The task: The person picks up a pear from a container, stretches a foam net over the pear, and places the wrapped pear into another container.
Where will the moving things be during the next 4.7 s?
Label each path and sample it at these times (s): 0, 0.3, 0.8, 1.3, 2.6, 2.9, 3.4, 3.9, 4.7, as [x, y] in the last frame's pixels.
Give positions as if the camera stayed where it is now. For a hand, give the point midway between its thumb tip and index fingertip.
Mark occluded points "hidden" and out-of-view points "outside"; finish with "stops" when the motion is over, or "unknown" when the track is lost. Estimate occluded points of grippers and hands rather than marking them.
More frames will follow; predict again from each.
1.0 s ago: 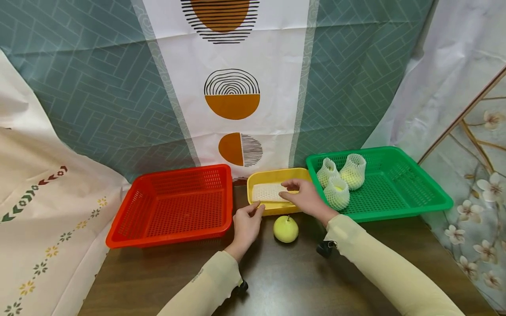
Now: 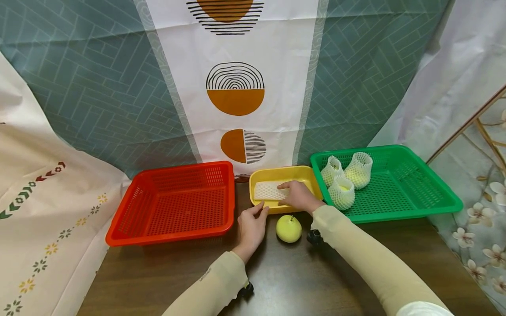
white foam net sleeve: [270, 190] [271, 190] [270, 191] [271, 188] [258, 178] [264, 188] [277, 199] [272, 207] [274, 212]
left hand: [263, 204] [263, 204] [263, 204] [264, 204] [262, 184] [264, 186] [268, 189] [269, 194] [273, 201]

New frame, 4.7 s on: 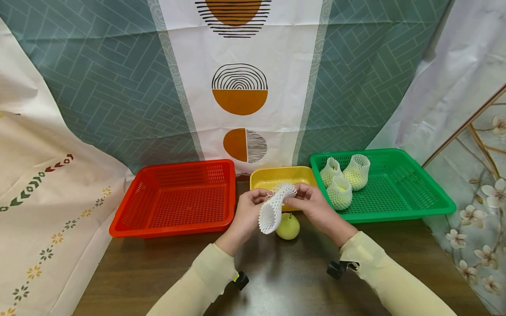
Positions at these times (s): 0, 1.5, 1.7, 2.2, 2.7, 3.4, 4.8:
yellow-green pear: [288, 227] [288, 227] [288, 227] [288, 227] [288, 227] [289, 227] [282, 212]
white foam net sleeve: [274, 207] [291, 212] [290, 214] [287, 216] [289, 216] [287, 217] [276, 203]
left hand: [273, 198] [278, 214] [276, 215] [273, 218] [279, 218] [283, 226] [276, 215]
right hand: [283, 197] [296, 212] [297, 213] [298, 215] [290, 219] [285, 226] [282, 212]

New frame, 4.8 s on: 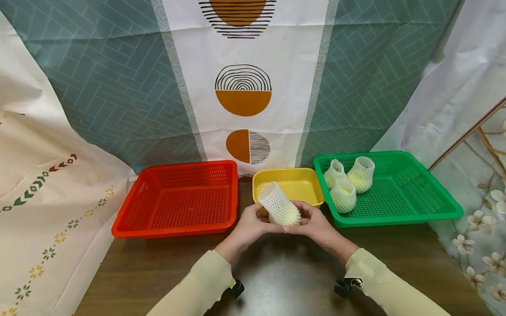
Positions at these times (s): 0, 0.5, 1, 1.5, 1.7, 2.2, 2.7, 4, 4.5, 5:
yellow-green pear: [285, 214] [284, 205] [282, 202] [279, 202] [278, 202] [277, 201] [277, 199] [273, 187] stops
white foam net sleeve: [279, 205] [280, 194] [281, 191] [278, 193] [276, 192] [275, 191] [276, 191] [272, 179] [276, 181] [275, 181]
left hand: [278, 217] [269, 201] [265, 198] [263, 200] [262, 201] [263, 200] [260, 189] [267, 189] stops
right hand: [285, 215] [292, 197] [292, 195] [291, 197] [290, 197] [288, 197] [289, 195] [278, 187] stops

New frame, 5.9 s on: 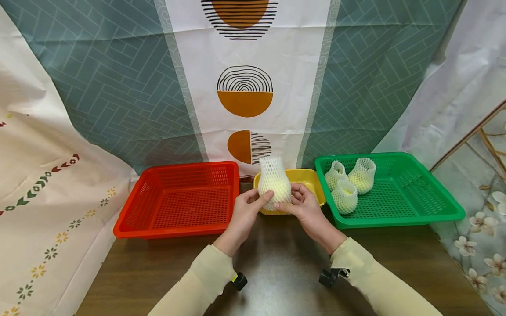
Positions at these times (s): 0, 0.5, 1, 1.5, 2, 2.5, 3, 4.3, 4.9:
yellow-green pear: [274, 188] [273, 187] [276, 186] [283, 192] [315, 183] [365, 170] [382, 180] [372, 203] hidden
white foam net sleeve: [274, 182] [273, 181] [277, 181] [287, 188] [323, 177] [374, 166] [389, 176] [373, 197] hidden
left hand: [269, 190] [263, 186] [265, 188] [272, 191] [295, 190] [327, 202] [334, 206] [334, 206] unknown
right hand: [278, 193] [283, 185] [280, 189] [283, 192] [317, 179] [367, 169] [383, 181] [368, 199] unknown

